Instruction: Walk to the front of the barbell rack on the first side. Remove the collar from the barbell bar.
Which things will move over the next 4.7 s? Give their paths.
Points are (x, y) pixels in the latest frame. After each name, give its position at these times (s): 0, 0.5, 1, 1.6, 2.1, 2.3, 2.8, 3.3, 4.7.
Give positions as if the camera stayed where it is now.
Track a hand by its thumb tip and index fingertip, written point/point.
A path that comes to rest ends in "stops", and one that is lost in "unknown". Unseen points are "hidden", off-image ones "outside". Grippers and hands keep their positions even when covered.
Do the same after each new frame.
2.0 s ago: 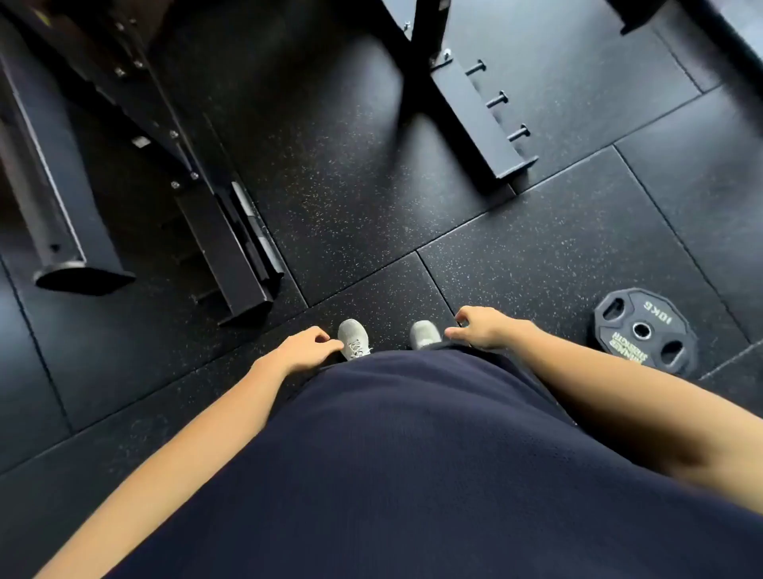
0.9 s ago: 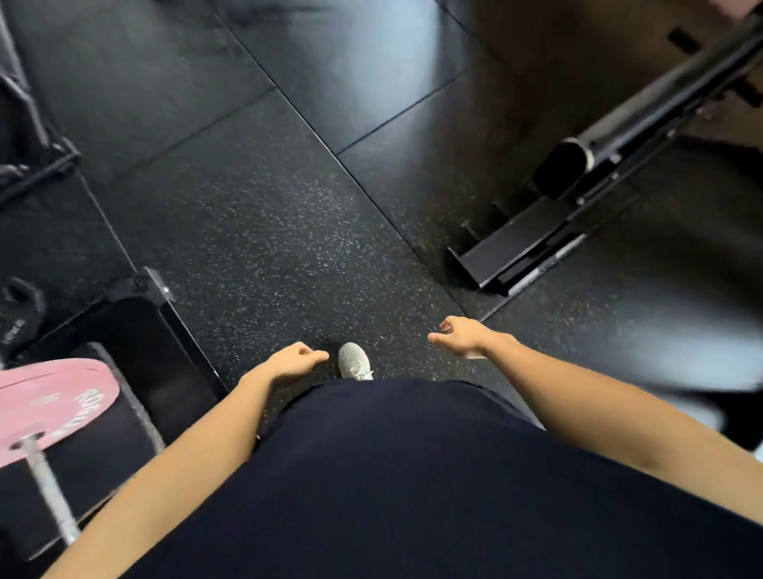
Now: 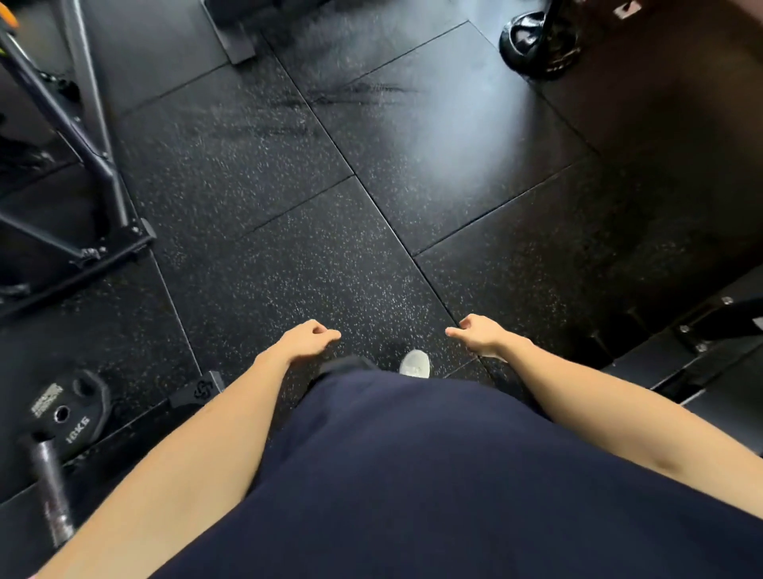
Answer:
left hand: (340, 333)/(329, 340) (331, 159)/(323, 168) (370, 30)/(364, 41) outside outside outside outside outside unknown
right hand: (444, 329)/(459, 341) (422, 170)/(441, 176) (438, 67)/(454, 80) outside outside/(569, 3) outside/(563, 5) outside/(535, 11) outside unknown

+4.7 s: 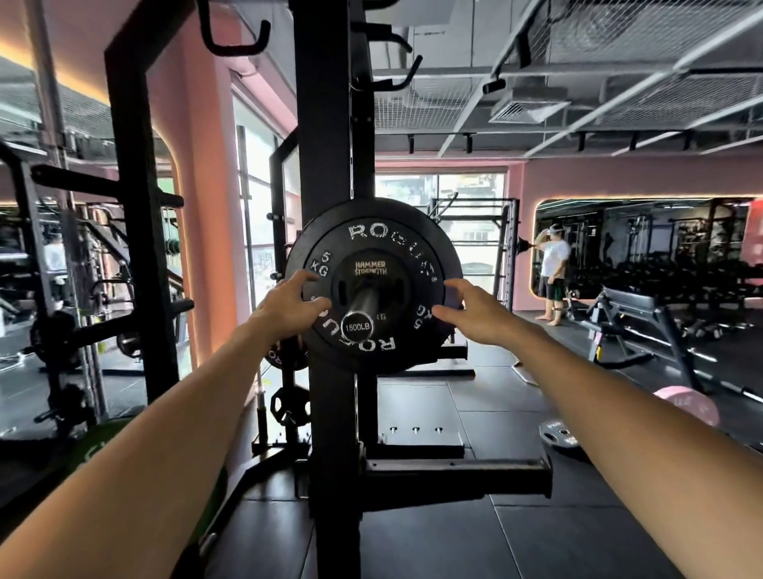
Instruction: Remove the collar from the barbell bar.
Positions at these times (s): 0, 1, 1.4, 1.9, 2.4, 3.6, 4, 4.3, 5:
black barbell collar: (371, 296) (370, 292) (371, 290) (370, 291) (366, 287) (369, 291) (367, 303) (358, 323) (414, 378)
left hand: (330, 296)/(319, 275) (350, 289)/(350, 295) (353, 284)/(355, 292) (351, 284)/(358, 286) (355, 272)/(353, 283) (368, 278)/(356, 287) (367, 286)/(359, 296) (360, 295)/(358, 307) (417, 377)/(411, 377)
right hand: (431, 305)/(443, 279) (389, 292)/(385, 282) (387, 287)/(384, 283) (389, 288)/(385, 293) (371, 266)/(391, 280) (394, 279)/(392, 294) (397, 294)/(391, 304) (398, 308)/(390, 319) (458, 342)/(466, 370)

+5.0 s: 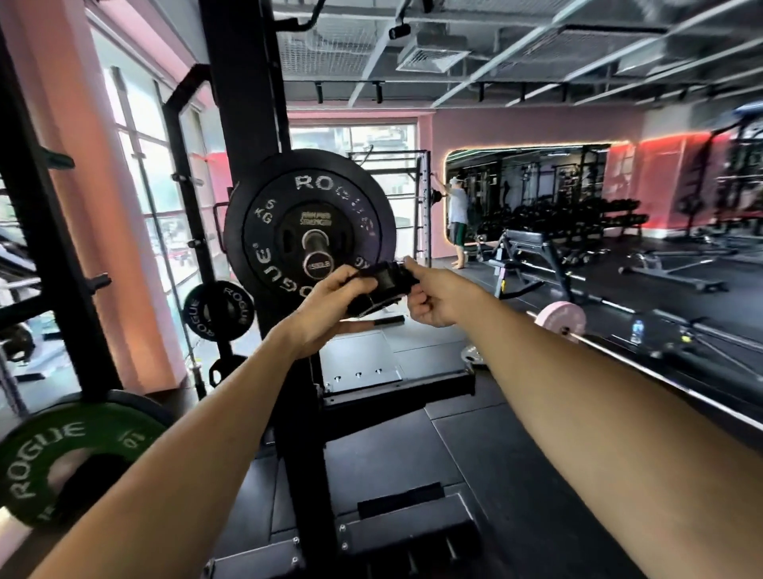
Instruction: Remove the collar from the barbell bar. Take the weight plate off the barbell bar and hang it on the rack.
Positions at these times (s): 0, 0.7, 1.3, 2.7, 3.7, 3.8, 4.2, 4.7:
black barbell collar: (380, 286) (484, 281) (457, 312) (445, 375) stops
left hand: (381, 288)/(377, 288) (498, 297)/(479, 255) (457, 323)/(454, 297) (442, 373)/(431, 354) (424, 336)/(406, 309) (411, 331)/(392, 304) (353, 337)/(327, 299) (296, 278)/(278, 247)
right hand: (406, 261)/(415, 280) (506, 260)/(502, 271) (468, 301)/(468, 303) (452, 359)/(462, 361) (438, 338)/(443, 305) (430, 330)/(434, 294) (382, 335)/(391, 284) (373, 273)/(381, 242)

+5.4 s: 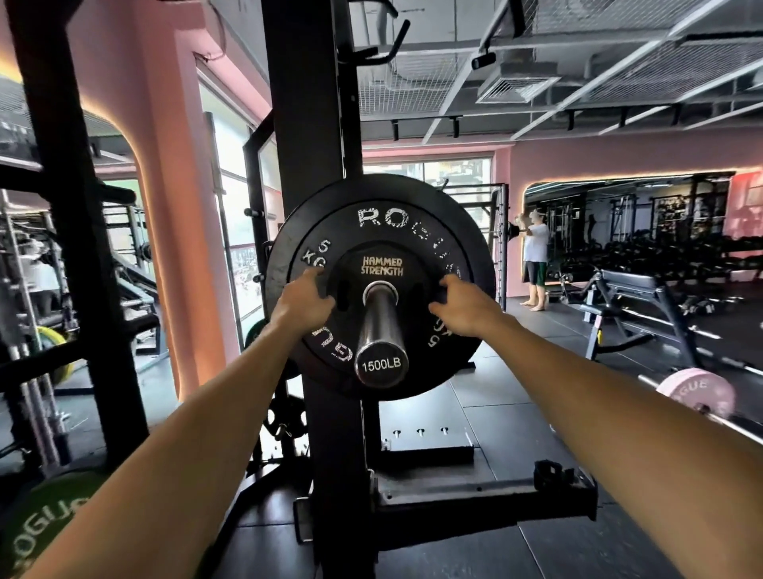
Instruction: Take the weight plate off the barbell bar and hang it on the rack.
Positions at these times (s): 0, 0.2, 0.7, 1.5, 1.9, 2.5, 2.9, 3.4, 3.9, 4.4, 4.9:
small black Hammer Strength 2.5 kg plate: (381, 295) (380, 293) (381, 296) (365, 376) (4, 429) outside outside outside outside outside (43, 180)
left hand: (332, 298)/(322, 272) (343, 300)/(328, 275) (343, 298)/(331, 270) (250, 360)/(268, 299) outside outside outside outside outside outside (9, 163)/outside
right hand: (428, 303)/(440, 282) (420, 298)/(433, 278) (417, 293)/(427, 270) (458, 343)/(466, 330) (160, 372)/(180, 338) outside outside outside outside outside (73, 170)/(77, 170)

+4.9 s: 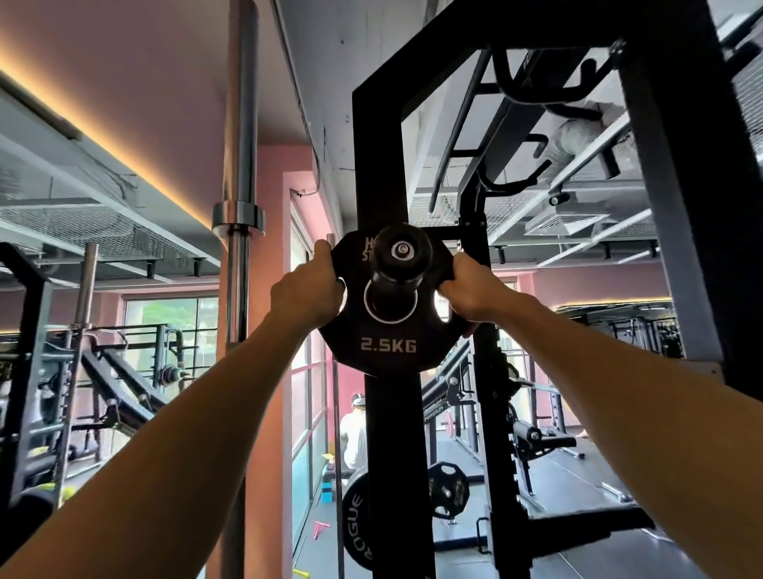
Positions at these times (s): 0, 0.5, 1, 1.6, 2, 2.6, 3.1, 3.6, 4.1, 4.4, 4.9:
left hand: (339, 275)/(329, 262) (340, 294)/(329, 270) (408, 427)/(370, 365) unknown
right hand: (445, 285)/(445, 284) (436, 300)/(450, 282) (491, 411)/(490, 347) outside unknown

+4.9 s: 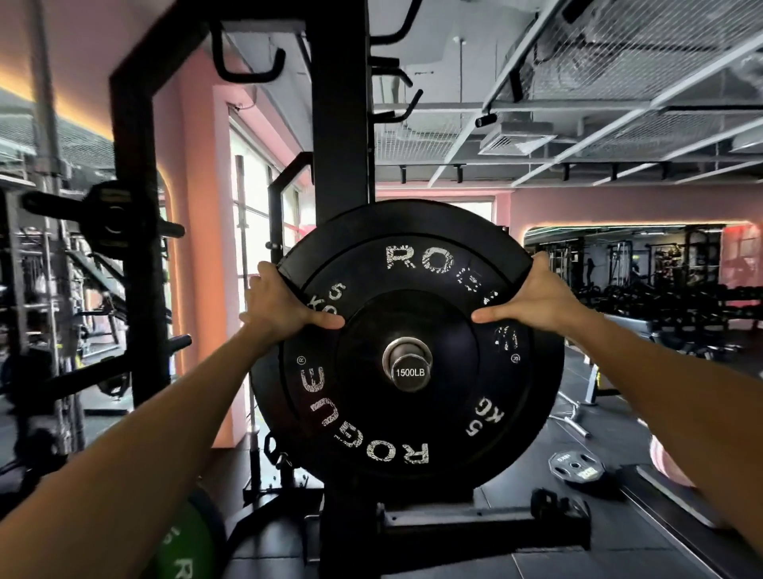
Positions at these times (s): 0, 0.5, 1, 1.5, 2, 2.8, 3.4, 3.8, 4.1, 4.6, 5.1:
large black Rogue 5 kg plate: (407, 357) (359, 370) (98, 398) outside outside (31, 384) (80, 379) (116, 363) (131, 355) (117, 355) (59, 354)
left hand: (347, 323)/(279, 275) (251, 322)/(183, 259) outside outside outside outside (12, 350)/(12, 320) (68, 340)/(57, 310) (87, 337)/(78, 312) (83, 337)/(65, 303) (33, 345)/(46, 319)
right hand: (474, 318)/(520, 269) (439, 322)/(512, 254) (72, 354)/(242, 261) outside/(85, 267) outside/(103, 285) (33, 350)/(131, 304) (103, 352)/(166, 323) (138, 342)/(195, 316) (163, 338)/(206, 313) (161, 343)/(202, 306) (121, 347)/(165, 311)

